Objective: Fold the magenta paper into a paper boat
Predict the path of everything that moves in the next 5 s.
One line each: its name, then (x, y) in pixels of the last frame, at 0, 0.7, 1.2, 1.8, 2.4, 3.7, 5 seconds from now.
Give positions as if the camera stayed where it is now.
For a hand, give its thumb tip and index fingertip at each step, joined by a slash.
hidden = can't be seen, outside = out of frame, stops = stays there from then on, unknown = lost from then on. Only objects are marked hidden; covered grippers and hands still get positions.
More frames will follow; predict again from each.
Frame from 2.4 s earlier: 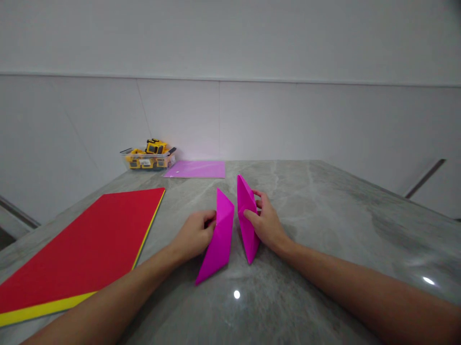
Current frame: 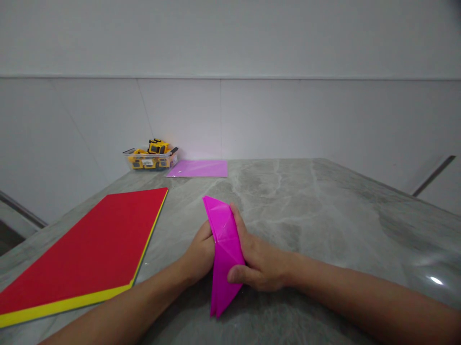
magenta paper boat: (215, 257) (237, 222) (237, 243) (239, 247) (248, 232) (247, 231) (227, 206)
magenta paper boat: (227, 253) (242, 222) (237, 249) (239, 253) (249, 240) (247, 236) (227, 211)
right hand: (223, 280)/(221, 209) (230, 222)/(231, 199) (230, 230)/(230, 239) (232, 235)/(227, 242) (237, 208)/(228, 242) unknown

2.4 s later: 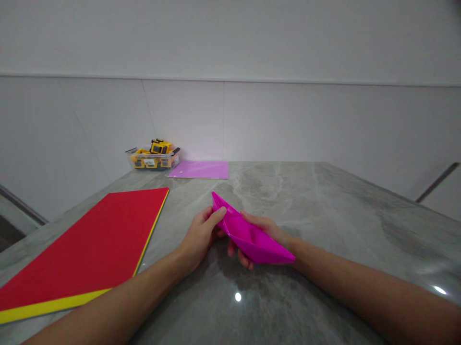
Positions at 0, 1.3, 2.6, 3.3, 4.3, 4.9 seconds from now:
magenta paper boat: (249, 234) (248, 233) (228, 207) (228, 208) (225, 208) (288, 187)
magenta paper boat: (250, 242) (248, 238) (228, 213) (228, 213) (225, 212) (288, 189)

